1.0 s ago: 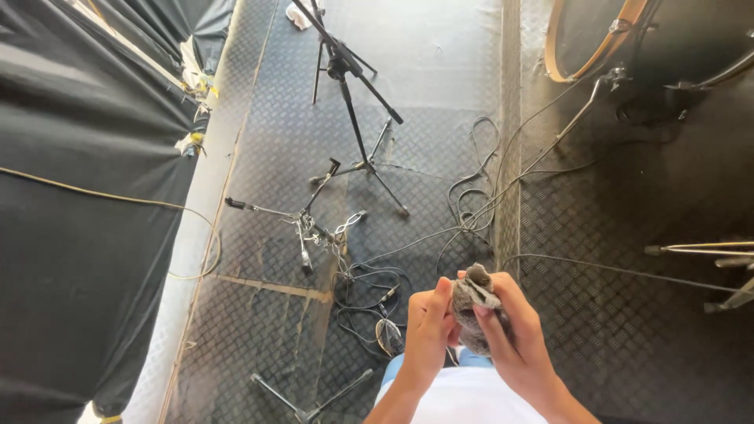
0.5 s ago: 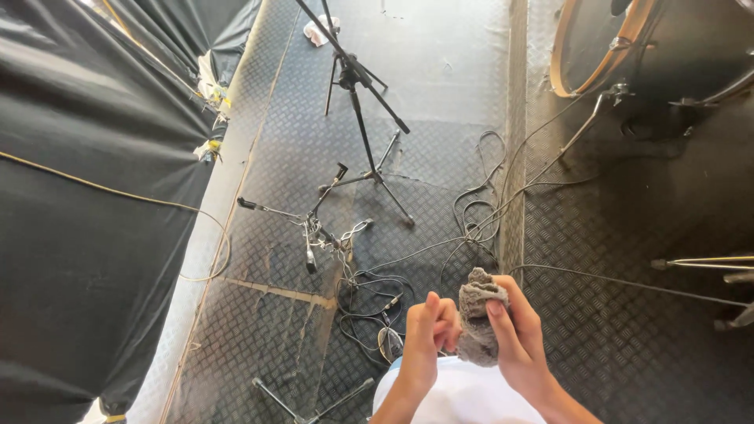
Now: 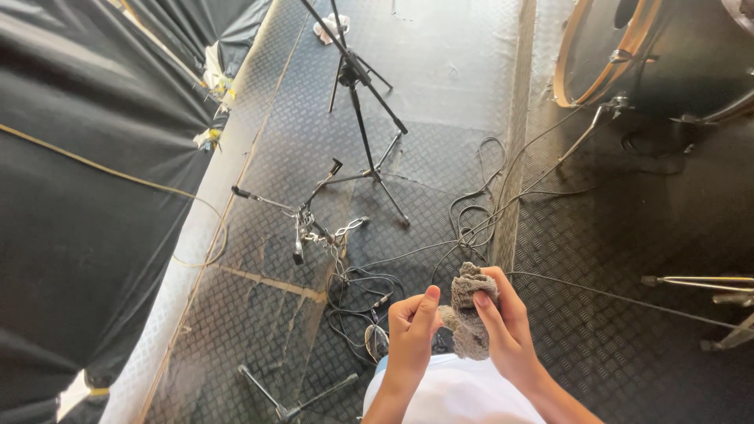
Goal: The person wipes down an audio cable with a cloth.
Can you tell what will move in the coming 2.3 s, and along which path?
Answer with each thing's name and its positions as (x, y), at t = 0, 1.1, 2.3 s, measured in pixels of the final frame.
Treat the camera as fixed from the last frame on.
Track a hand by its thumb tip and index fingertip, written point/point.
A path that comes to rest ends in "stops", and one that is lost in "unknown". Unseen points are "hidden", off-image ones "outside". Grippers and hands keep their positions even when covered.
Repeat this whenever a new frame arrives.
gray cloth: (470, 310) outside (594, 271)
left hand: (433, 293)/(427, 332) outside (582, 278)/(582, 268)
right hand: (476, 295)/(467, 290) outside/(293, 423) (590, 272)/(599, 266)

